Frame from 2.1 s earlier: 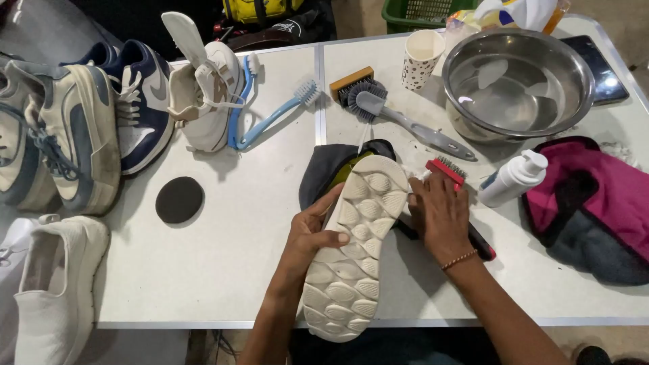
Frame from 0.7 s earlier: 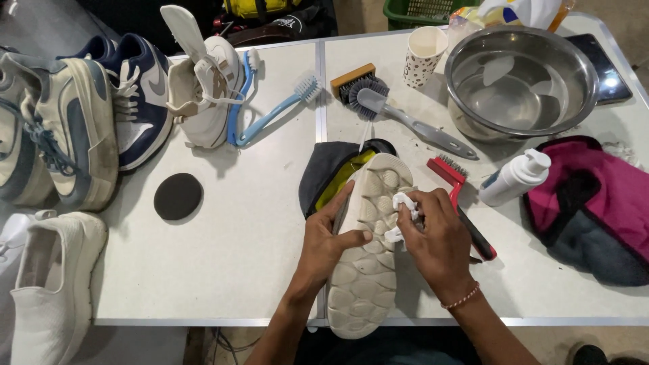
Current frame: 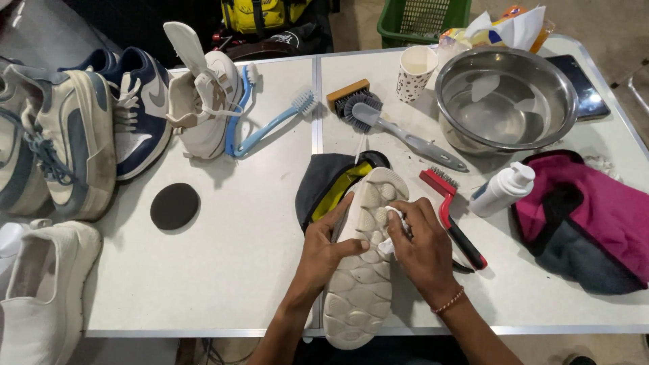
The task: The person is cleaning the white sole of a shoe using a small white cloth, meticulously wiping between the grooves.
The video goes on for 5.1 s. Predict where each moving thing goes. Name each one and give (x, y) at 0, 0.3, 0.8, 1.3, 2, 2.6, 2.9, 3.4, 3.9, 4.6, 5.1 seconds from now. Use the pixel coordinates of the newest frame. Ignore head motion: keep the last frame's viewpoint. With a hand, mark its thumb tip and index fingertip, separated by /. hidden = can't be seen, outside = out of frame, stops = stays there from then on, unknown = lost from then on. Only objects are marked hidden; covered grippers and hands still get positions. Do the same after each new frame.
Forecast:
small crumpled white cloth: (391, 229) (390, 230) (397, 231) (389, 234) (388, 238) (397, 250) (404, 253) (411, 254) (420, 242) (378, 242) (367, 239)
left hand: (374, 247)/(355, 193) (371, 247)/(353, 192) (368, 245)/(354, 193) (367, 244)/(353, 193) (365, 244)/(352, 193) (368, 243)/(353, 192) (370, 243)/(356, 192) (370, 244)/(358, 191) (354, 240)/(352, 192) (360, 240)/(352, 190) (359, 240)/(348, 190)
right hand: (393, 213)/(392, 205) (392, 211)/(396, 206) (396, 231)/(391, 209) (393, 227)/(390, 211) (394, 230)/(391, 223) (399, 232)/(395, 227) (403, 236)/(401, 232) (406, 236)/(403, 230) (426, 233)/(416, 224) (380, 231)/(367, 219) (369, 221)/(372, 214)

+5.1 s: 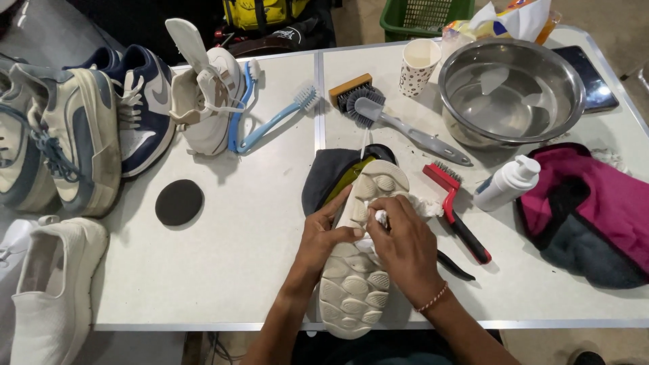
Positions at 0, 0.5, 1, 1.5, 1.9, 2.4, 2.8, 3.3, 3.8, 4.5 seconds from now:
right hand: (372, 215)/(375, 208) (373, 212)/(370, 202) (379, 222)/(367, 207) (370, 212)/(368, 204) (370, 210)/(369, 200) (371, 213)/(370, 208) (373, 213)/(374, 211) (371, 224)/(380, 221) (379, 221)/(389, 221) (392, 222)/(388, 217)

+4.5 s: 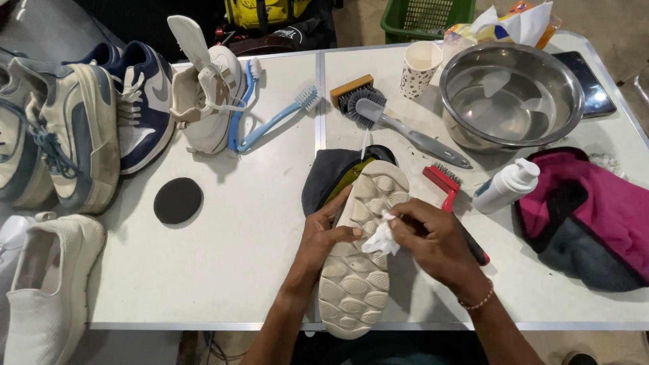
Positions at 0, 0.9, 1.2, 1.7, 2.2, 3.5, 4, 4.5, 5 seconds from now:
white sneaker with grooved sole: (359, 250) (359, 252) (358, 253) (360, 253) (359, 253) (359, 250) (361, 250) (351, 256) (349, 266)
small crumpled white cloth: (381, 237) (361, 244) (361, 248) (364, 248) (356, 243) (380, 210) (402, 196) (425, 191) (437, 209)
left hand: (363, 235)/(353, 187) (361, 225)/(353, 185) (355, 219)/(350, 186) (357, 220)/(356, 188) (358, 224)/(353, 185) (354, 223)/(349, 188) (353, 216)/(351, 187) (350, 241)/(358, 192) (345, 247)/(367, 209)
right hand: (392, 223)/(388, 218) (362, 227)/(373, 220) (361, 224)/(361, 226) (374, 241)/(363, 225) (369, 235)/(365, 225) (398, 208)/(386, 207) (413, 201)/(413, 195) (437, 201)/(436, 201) (452, 224)/(458, 227)

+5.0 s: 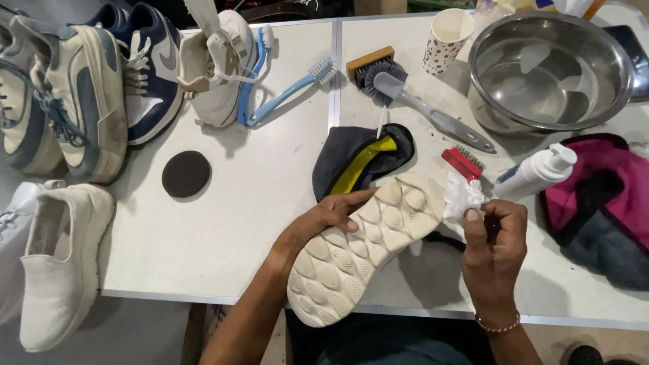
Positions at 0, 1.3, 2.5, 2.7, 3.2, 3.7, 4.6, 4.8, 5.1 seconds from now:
white sneaker with grooved sole: (360, 249) (360, 244) (356, 236) (357, 238) (357, 238) (369, 237) (380, 230) stops
small crumpled white cloth: (461, 195) (444, 171) stops
crumpled white cloth wad: (450, 196) (450, 196) (430, 199) (410, 202) (387, 210) (412, 206) (417, 204) (418, 203) (433, 196)
black curved-handle brush: (448, 241) (444, 250) (465, 273) stops
left hand: (357, 230)/(383, 191) (354, 226)/(374, 186) (347, 221)/(360, 175) (349, 222)/(362, 175) (351, 223)/(364, 176) (367, 227)/(360, 173) (382, 246)/(350, 184) (383, 245)/(351, 185) (391, 250)/(364, 191)
right hand: (476, 211)/(481, 215) (445, 267)/(452, 259) (436, 203)/(432, 198) (407, 214)/(408, 205) (393, 212)/(391, 211) (396, 213)/(429, 181) (404, 210)/(398, 192) (406, 207)/(400, 189) (420, 198)/(414, 214)

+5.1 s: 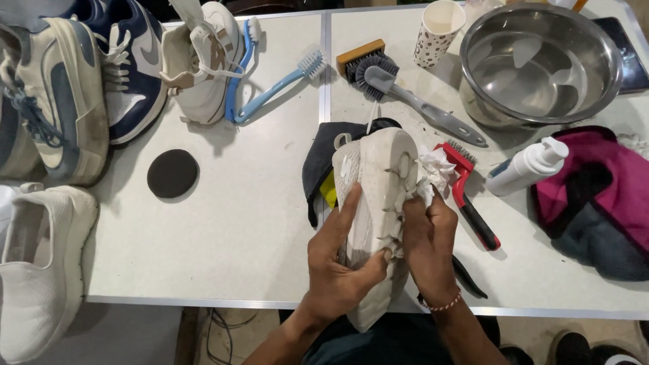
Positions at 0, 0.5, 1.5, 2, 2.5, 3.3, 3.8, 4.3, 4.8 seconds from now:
crumpled white cloth wad: (424, 192) (427, 202) (415, 194) (414, 195) (416, 195) (411, 194) (404, 191) (408, 191) (404, 196)
left hand: (382, 248)/(353, 188) (364, 229)/(341, 171) (375, 234)/(346, 177) (376, 231)/(356, 172) (377, 230)/(358, 172) (372, 228)/(352, 172) (373, 234)/(341, 183) (380, 246)/(342, 190) (382, 247)/(340, 195)
right hand: (411, 194)/(405, 210) (426, 201)/(409, 212) (401, 194)/(396, 196) (403, 199)/(410, 212) (399, 197)/(405, 212) (402, 193)/(403, 220) (399, 190)/(386, 204) (414, 194)/(397, 199) (417, 195)/(397, 201)

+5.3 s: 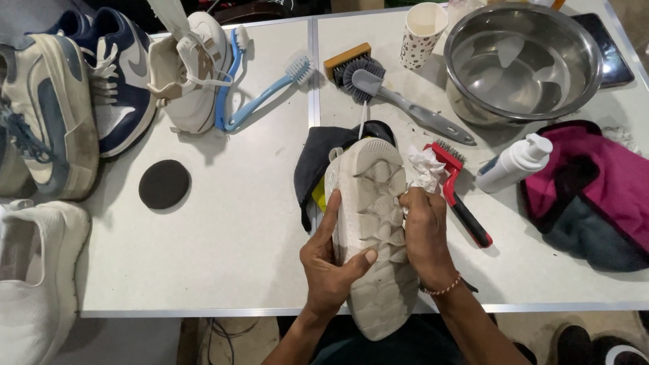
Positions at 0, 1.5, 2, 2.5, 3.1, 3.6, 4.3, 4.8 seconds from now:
white sneaker with grooved sole: (374, 238) (388, 231) (371, 233) (374, 239) stops
crumpled white cloth wad: (405, 203) hidden (431, 206) (426, 199) (409, 201) (411, 213) (392, 216) (409, 223)
left hand: (376, 249)/(336, 194) (375, 246)/(346, 183) (359, 233)/(342, 175) (365, 227)/(353, 175) (368, 229)/(355, 178) (369, 229)/(356, 180) stops
right hand: (409, 197)/(423, 210) (427, 193)/(418, 201) (448, 180)/(404, 192) (424, 188)/(415, 179) (401, 201)/(393, 186) (406, 211)/(403, 206) (397, 223)/(394, 214) (417, 224)/(413, 212)

